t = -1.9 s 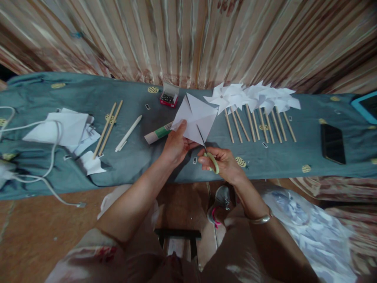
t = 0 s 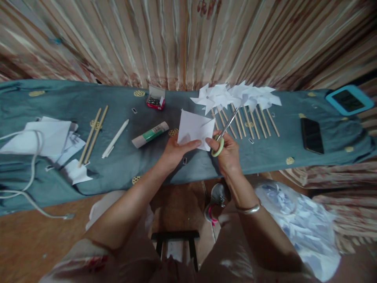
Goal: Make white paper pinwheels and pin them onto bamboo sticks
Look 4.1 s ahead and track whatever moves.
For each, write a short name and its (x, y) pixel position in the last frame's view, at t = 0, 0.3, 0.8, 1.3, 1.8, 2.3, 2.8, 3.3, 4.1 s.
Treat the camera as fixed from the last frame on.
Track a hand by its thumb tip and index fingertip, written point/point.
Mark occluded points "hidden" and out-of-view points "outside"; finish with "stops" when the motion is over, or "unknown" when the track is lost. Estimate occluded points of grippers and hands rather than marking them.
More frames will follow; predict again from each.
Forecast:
white paper square with diagonal slits: (196, 130) (194, 129) (181, 120) (180, 118) (183, 120) (182, 121) (182, 120) (185, 122) (186, 122)
green-handled scissors: (223, 134) (221, 135) (209, 145) (200, 157) stops
left hand: (201, 141)/(195, 135) (198, 141)/(191, 136) (184, 131)/(179, 128) (182, 129)/(176, 132) (184, 132)/(178, 132) (184, 132)/(178, 132) (183, 131)/(179, 130) (185, 134)/(180, 134) (186, 135)/(182, 133)
right hand: (206, 136)/(212, 136) (203, 138)/(210, 138) (197, 147)/(198, 149) (192, 164)/(192, 165) stops

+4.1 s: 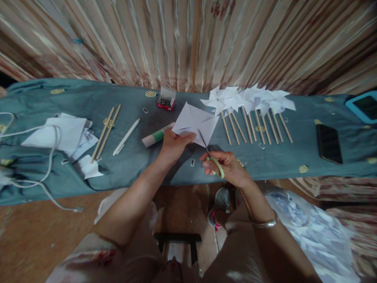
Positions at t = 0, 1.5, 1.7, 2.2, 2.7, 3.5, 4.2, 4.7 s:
white paper square with diagonal slits: (196, 123) (196, 125) (196, 125) (195, 124) (195, 130) (197, 155) (190, 151) (189, 152)
green-handled scissors: (209, 156) (209, 156) (209, 156) (210, 158) (228, 159) (229, 153) (242, 154) (242, 154)
left hand: (196, 136)/(192, 134) (198, 136)/(193, 132) (197, 136)/(193, 132) (196, 135)/(191, 132) (195, 140)/(191, 134) (191, 160)/(190, 143) (192, 172)/(194, 160) (190, 173)/(194, 161)
right hand: (199, 165)/(202, 164) (198, 165)/(202, 166) (198, 165)/(203, 166) (201, 166)/(202, 168) (219, 166)/(224, 161) (231, 158)/(232, 149) (198, 156)/(191, 147) (197, 147)/(191, 138)

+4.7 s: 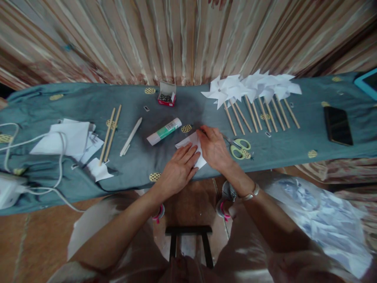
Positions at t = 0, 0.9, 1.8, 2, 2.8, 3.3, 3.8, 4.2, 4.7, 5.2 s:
green and white glue stick: (164, 132) (164, 132) (164, 132) (167, 131) (206, 125) (217, 128) (239, 124) (233, 129) (228, 132) (223, 134)
white glue stick cap: (153, 139) (153, 139) (153, 139) (157, 140) (187, 144) (189, 139) (179, 139) (167, 135) (163, 135) (162, 133)
left hand: (198, 168)/(200, 155) (196, 172)/(198, 155) (174, 163)/(174, 153) (162, 147)/(161, 137) (197, 132)/(193, 135) (204, 142)/(198, 136) (192, 141)/(188, 136) (173, 137)/(175, 128) (170, 138)/(171, 126) (185, 144)/(188, 134)
right hand: (203, 141)/(195, 132) (207, 150)/(204, 137) (218, 144)/(216, 131) (217, 142)/(215, 129) (201, 134)/(194, 131) (207, 137)/(201, 138) (232, 123)/(226, 131) (237, 122)/(222, 135) (231, 122)/(224, 132) (231, 124)/(218, 137)

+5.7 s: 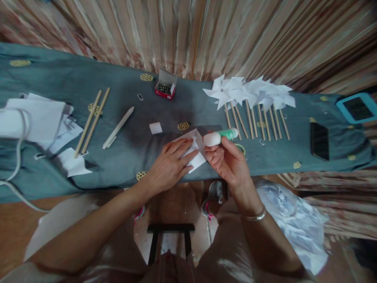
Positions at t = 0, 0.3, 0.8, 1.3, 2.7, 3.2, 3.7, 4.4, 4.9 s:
green and white glue stick: (221, 137) (222, 133) (217, 135) (214, 138) (206, 136) (208, 139) (211, 139) (211, 135) (208, 135)
left hand: (192, 167)/(197, 152) (193, 170)/(196, 154) (194, 170)/(196, 156) (193, 170)/(198, 159) stops
right hand: (220, 137)/(214, 136) (212, 137)/(212, 142) (200, 143)/(206, 144) (196, 147)/(201, 147) (191, 150)/(197, 146) (193, 153)/(199, 152) (195, 153)/(201, 149) (194, 149)/(201, 146) (193, 149)/(196, 146)

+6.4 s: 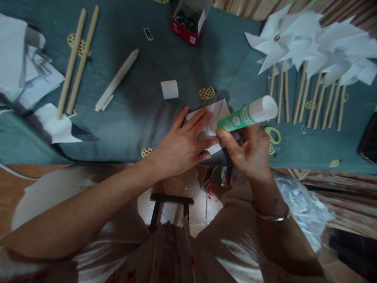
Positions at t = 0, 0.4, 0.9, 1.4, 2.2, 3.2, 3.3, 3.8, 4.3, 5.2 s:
green and white glue stick: (246, 116) (249, 112) (242, 106) (240, 109) (281, 108) (254, 101) (254, 101) (253, 101) (238, 101) (163, 79)
white glue stick cap: (170, 90) (170, 90) (170, 90) (170, 90) (170, 90) (194, 113) (194, 113) (194, 113) (200, 107) (139, 86)
left hand: (206, 154)/(218, 140) (207, 154)/(220, 140) (207, 154)/(217, 141) (208, 155)/(216, 140) (186, 109)/(191, 72) (213, 118)/(213, 98) (214, 118)/(213, 99) (214, 117)/(213, 99) (211, 115)/(210, 97) (152, 90)/(150, 78)
right hand: (218, 131)/(224, 127) (219, 129)/(225, 124) (215, 125)/(220, 121) (214, 127)/(221, 125) (285, 100)/(265, 110) (264, 98)/(249, 106) (263, 97)/(248, 106) (262, 98)/(243, 106) (244, 98)/(231, 105) (228, 135)/(222, 127)

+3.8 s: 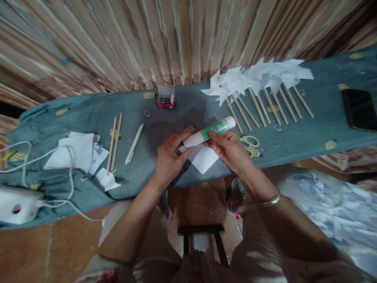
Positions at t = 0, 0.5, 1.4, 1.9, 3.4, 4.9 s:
green and white glue stick: (211, 132) (204, 134) (161, 133) stops
white glue stick cap: (182, 149) (183, 144) (148, 143) stops
left hand: (195, 146)/(192, 136) (193, 146)/(189, 135) (156, 142)/(154, 135) (187, 163)/(194, 158) (201, 172)/(204, 168) (201, 172)/(203, 173)
right hand: (210, 132)/(209, 135) (199, 136)/(200, 138) (212, 154)/(207, 149) (211, 157)/(207, 150) (208, 169)/(206, 173) (209, 165)/(205, 166)

